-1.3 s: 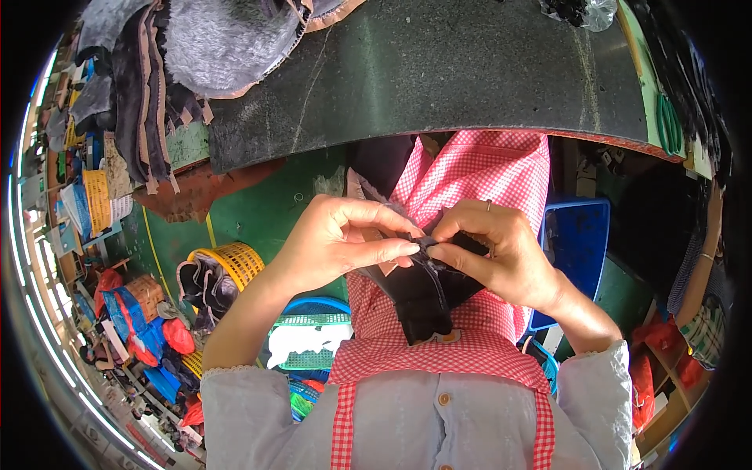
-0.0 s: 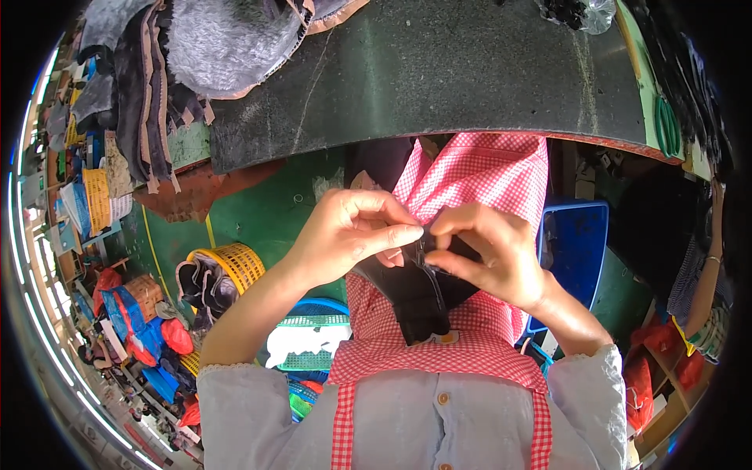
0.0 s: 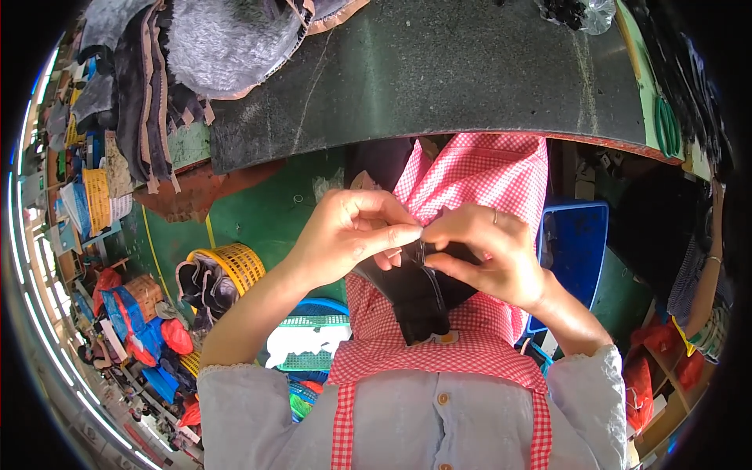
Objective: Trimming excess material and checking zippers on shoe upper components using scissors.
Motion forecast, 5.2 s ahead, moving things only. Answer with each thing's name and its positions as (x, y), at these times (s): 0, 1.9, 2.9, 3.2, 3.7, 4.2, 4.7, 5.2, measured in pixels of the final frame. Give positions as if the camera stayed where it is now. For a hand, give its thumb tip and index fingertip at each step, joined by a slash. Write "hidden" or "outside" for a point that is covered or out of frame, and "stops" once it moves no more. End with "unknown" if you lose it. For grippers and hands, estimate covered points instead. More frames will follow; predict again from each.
black fur-lined boot upper: (416, 286) (411, 228) (381, 126) (387, 123) (359, 144) (409, 114) (427, 168) (454, 201)
left hand: (412, 233)/(413, 233) (428, 270)/(444, 215) (393, 190)/(390, 128) (375, 193)/(403, 144) (403, 221)/(417, 182) (458, 173)/(458, 137) (411, 218)/(435, 167) (385, 191)/(413, 135)
right hand: (431, 261)/(428, 237) (610, 75)/(595, 58) (438, 198)/(447, 143) (433, 196)/(443, 158) (434, 177)/(441, 151) (459, 160)/(475, 147) (520, 133)/(541, 102) (524, 162)/(535, 149)

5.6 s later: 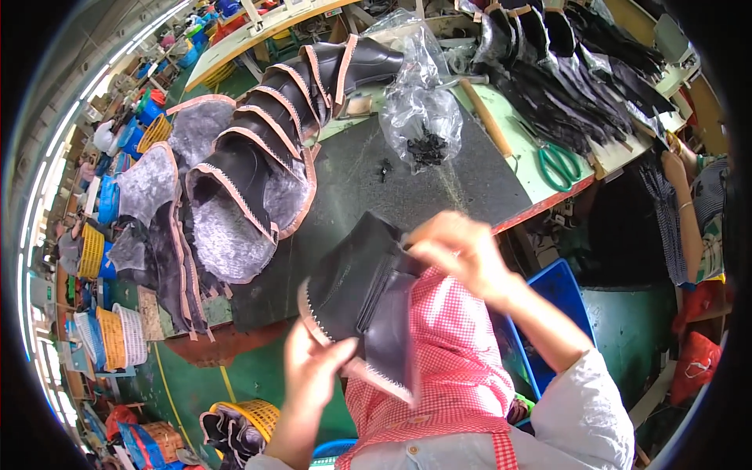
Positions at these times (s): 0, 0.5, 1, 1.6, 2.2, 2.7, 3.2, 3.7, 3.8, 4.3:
black fur-lined boot upper: (367, 300) (398, 373) (406, 374) (413, 381) (414, 386) (357, 410) (348, 395) (350, 246) (350, 250) (197, 290)
green-handled scissors: (548, 153) (556, 158) (405, 284) (388, 297) (422, 336) (427, 318) (443, 318) (536, 150) stops
left hand: (349, 351)/(322, 297) (374, 347)/(386, 331) (359, 353)/(368, 342) (376, 357)/(371, 352) (395, 347)/(390, 326) (377, 368)/(365, 374) (362, 355)/(359, 345) (345, 298)/(345, 272) (367, 276)/(363, 266) (202, 307)/(209, 294)
right hand: (424, 237)/(424, 230) (570, 169)/(573, 155) (402, 309)/(405, 294) (396, 339)/(400, 310) (402, 354)/(411, 332) (428, 353)/(422, 332) (445, 338)/(460, 327) (548, 157)/(549, 141) (515, 170)/(508, 151) (284, 256)/(253, 224)

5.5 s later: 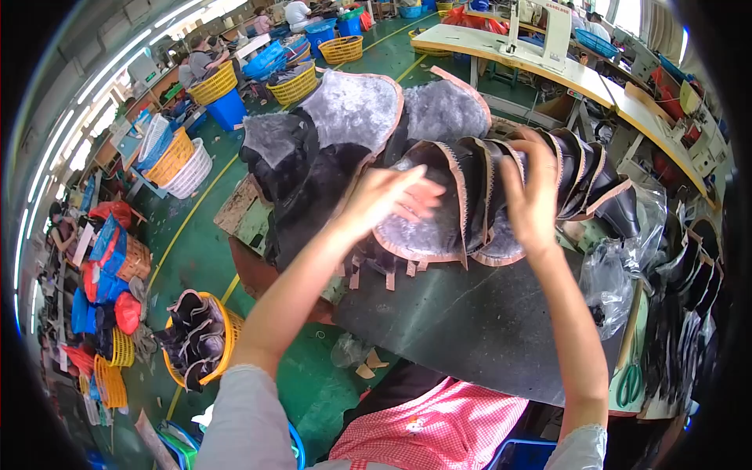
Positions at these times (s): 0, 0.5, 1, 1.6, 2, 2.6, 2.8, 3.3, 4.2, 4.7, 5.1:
black fur-lined boot upper: (447, 202) (461, 276) stops
stack of fur-lined boot uppers: (341, 153) (338, 188) (382, 181) (371, 178) (394, 178) (377, 176) (392, 169) (387, 156) (448, 434) (478, 469) (493, 453)
black fur-lined boot upper: hidden hidden hidden hidden hidden hidden hidden hidden (464, 391) (449, 437) (463, 425)
left hand: (409, 163)/(421, 186) (342, 177)/(335, 185) (375, 179)/(342, 185) (370, 169)/(335, 180) (375, 177)/(351, 180) (359, 162)/(369, 173) (378, 162)/(372, 140) (336, 163)/(308, 116) (448, 458)/(452, 467) (459, 419)/(474, 405) (467, 419)/(495, 410)
right hand: (493, 164)/(504, 148) (382, 174)/(401, 161) (428, 155)/(439, 149) (382, 154)/(403, 151) (409, 137)/(418, 150) (406, 147)/(403, 154) (419, 146)/(414, 147) (439, 138)/(418, 139) (450, 442)/(477, 390) (448, 467)/(458, 432) (433, 448)/(432, 427)

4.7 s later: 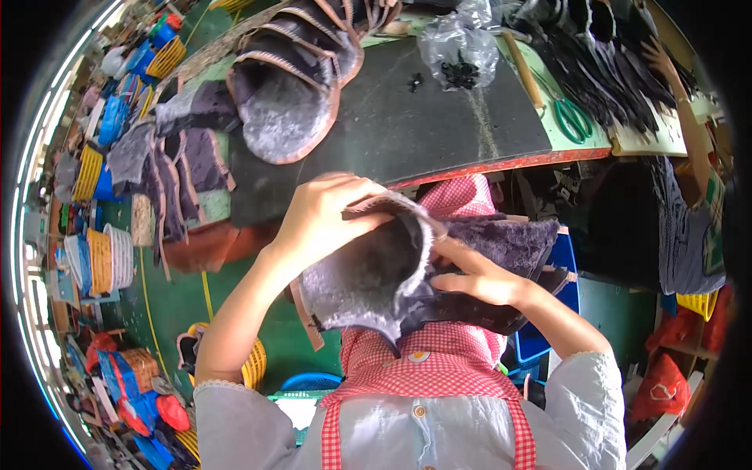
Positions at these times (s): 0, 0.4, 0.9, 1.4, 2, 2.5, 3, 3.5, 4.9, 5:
stack of fur-lined boot uppers: (470, 276) (462, 243) stops
black fur-lined boot upper: (399, 253) (412, 237) (405, 236) (395, 234) (391, 223) (396, 217) (399, 217) (405, 217) (433, 232) (436, 235)
small black zipper slider: hidden hidden hidden hidden (421, 118) (426, 242) (433, 219) (429, 211) hidden hidden
left hand: (383, 221)/(383, 195) (404, 224)/(424, 198) (376, 254)/(381, 245) (380, 255)/(402, 217) (371, 239)/(391, 203) (395, 253)/(411, 206) (408, 234)/(402, 228) (404, 232)/(401, 224) (391, 244)/(387, 235) (392, 244)/(387, 235)
right hand: (432, 290)/(420, 251) (404, 280)/(394, 264) (398, 266)/(389, 271) (426, 221)/(429, 229) (431, 117)/(417, 112) (432, 243)/(419, 231) (440, 226)/(437, 210) (436, 218)/(437, 202) (497, 204)/(506, 211) (493, 206)/(501, 205)

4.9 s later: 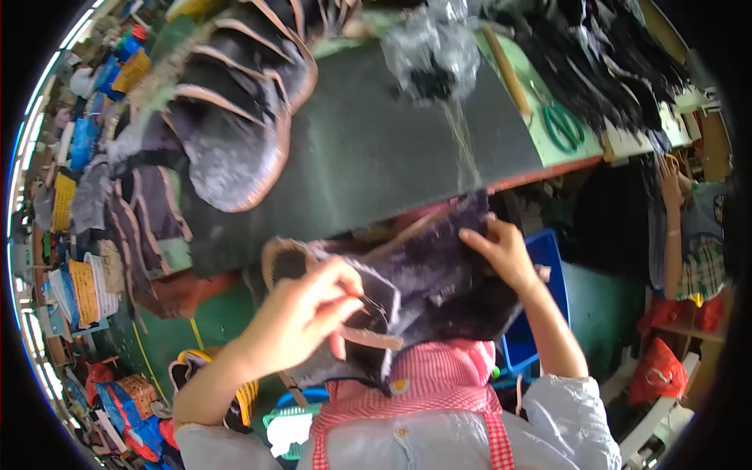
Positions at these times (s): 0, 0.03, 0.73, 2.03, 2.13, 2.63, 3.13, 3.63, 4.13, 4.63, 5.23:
black fur-lined boot upper: (399, 282) (403, 285) (356, 309) (374, 295) (376, 296) (375, 293) (368, 299) (374, 262) (322, 205) (310, 265) (311, 267)
left hand: (353, 314)/(348, 304) (354, 313)/(348, 302) (349, 320)/(346, 309) (368, 321)/(375, 307) (368, 322)/(375, 308) (373, 319)/(376, 309) (365, 309)/(367, 306) (338, 291)/(317, 282) (329, 270)/(333, 257) (255, 275)/(299, 229) (270, 275)/(292, 213)
right hand: (469, 233)/(479, 236) (465, 236)/(473, 232) (384, 301)/(379, 273) (407, 328)/(414, 318) (407, 329)/(413, 319) (401, 327)/(408, 312) (396, 352)/(387, 340) (387, 285)/(395, 274) (357, 229)/(362, 218) (363, 226)/(362, 184) (364, 261)/(386, 229)

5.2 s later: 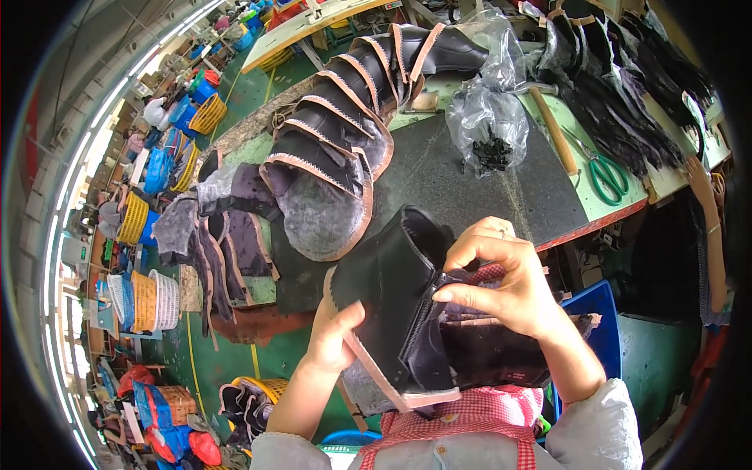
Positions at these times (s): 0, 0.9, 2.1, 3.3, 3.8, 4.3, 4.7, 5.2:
green-handled scissors: (598, 166) (598, 166) (598, 166) (578, 204) (507, 254) (453, 273) (468, 292) (549, 274)
black fur-lined boot upper: (394, 305) (394, 277) (415, 353) (424, 331) (444, 323) (443, 323) (431, 323) (436, 367)
left hand: (359, 308)/(380, 262) (378, 302)/(389, 228) (395, 342)/(428, 310) (405, 329)/(405, 284) (401, 301)/(408, 293) (401, 301)/(417, 297) (427, 275)/(419, 269) (477, 331)/(462, 316)
right hand: (436, 304)/(455, 279) (455, 280)/(436, 310) (453, 386)/(421, 374) (546, 223)/(547, 205) (476, 275)/(487, 262) (460, 303)/(469, 277) (464, 313)/(469, 291) (468, 298)/(503, 275)

